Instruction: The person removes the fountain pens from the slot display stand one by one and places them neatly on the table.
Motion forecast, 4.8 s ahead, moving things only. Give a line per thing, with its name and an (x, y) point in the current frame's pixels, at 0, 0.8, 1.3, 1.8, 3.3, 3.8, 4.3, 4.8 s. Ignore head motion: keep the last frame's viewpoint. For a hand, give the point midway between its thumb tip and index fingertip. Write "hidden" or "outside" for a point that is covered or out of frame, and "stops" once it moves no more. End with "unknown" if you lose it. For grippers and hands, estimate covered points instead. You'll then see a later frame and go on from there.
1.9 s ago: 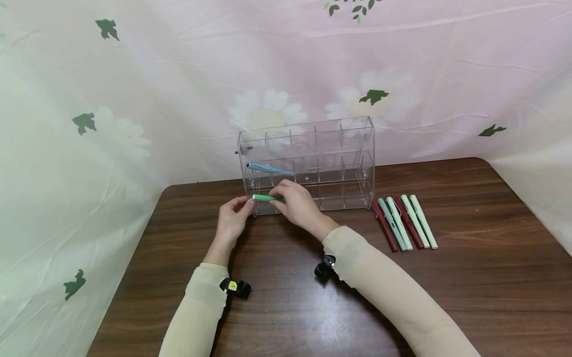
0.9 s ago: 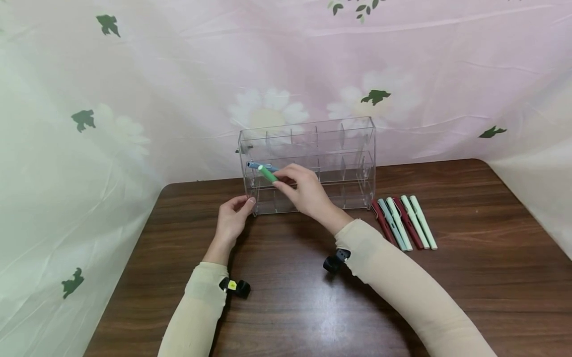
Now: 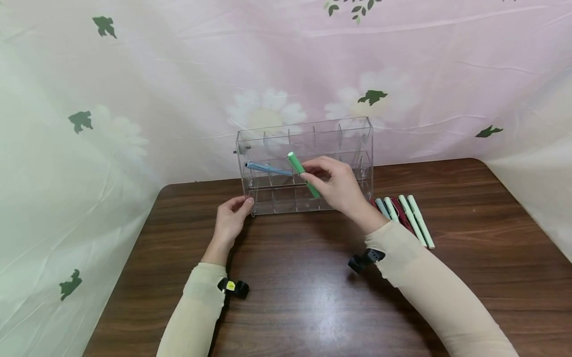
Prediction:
bright green fountain pen: (304, 176) (340, 179) (363, 185) (390, 191) (430, 211) (442, 212) (437, 218) (434, 221)
right hand: (305, 172) (341, 173) (366, 178) (394, 184) (435, 202) (446, 202) (441, 209) (437, 210)

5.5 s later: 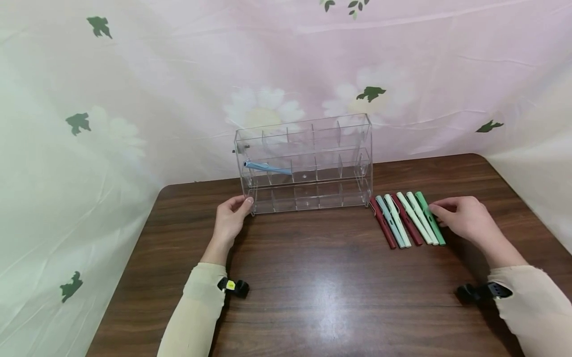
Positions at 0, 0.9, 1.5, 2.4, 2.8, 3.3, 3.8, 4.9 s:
right hand: (441, 207) (401, 183) (360, 174) (312, 169) (295, 166) (282, 161) (269, 163) (266, 165)

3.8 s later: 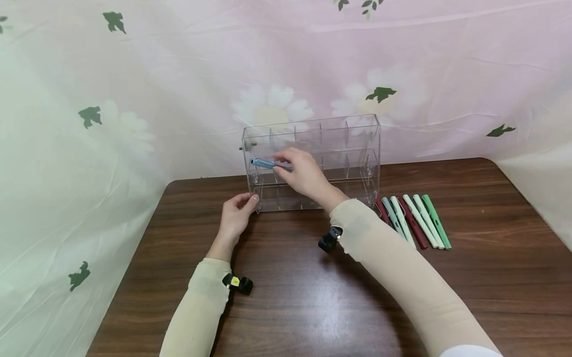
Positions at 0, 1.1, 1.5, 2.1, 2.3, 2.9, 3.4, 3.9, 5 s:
blue fountain pen: (274, 166) (273, 164) (271, 150) (298, 138) (308, 141) (332, 151) (348, 156) (360, 160) (396, 178)
right hand: (276, 162) (273, 163) (273, 150) (301, 141) (311, 142) (335, 151) (351, 156) (364, 160) (400, 176)

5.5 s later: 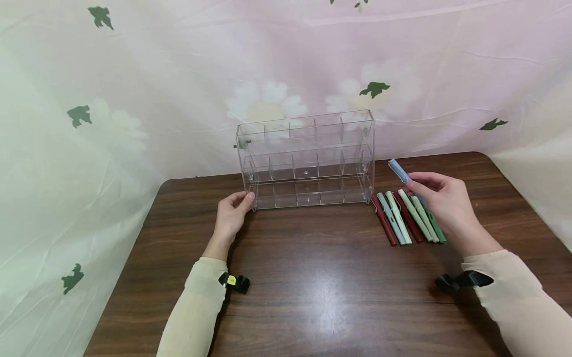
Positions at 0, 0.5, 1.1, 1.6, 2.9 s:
blue fountain pen: (408, 181) (425, 186) (439, 201) (443, 208) (439, 214)
right hand: (414, 179) (431, 183) (444, 195) (448, 202) (450, 207)

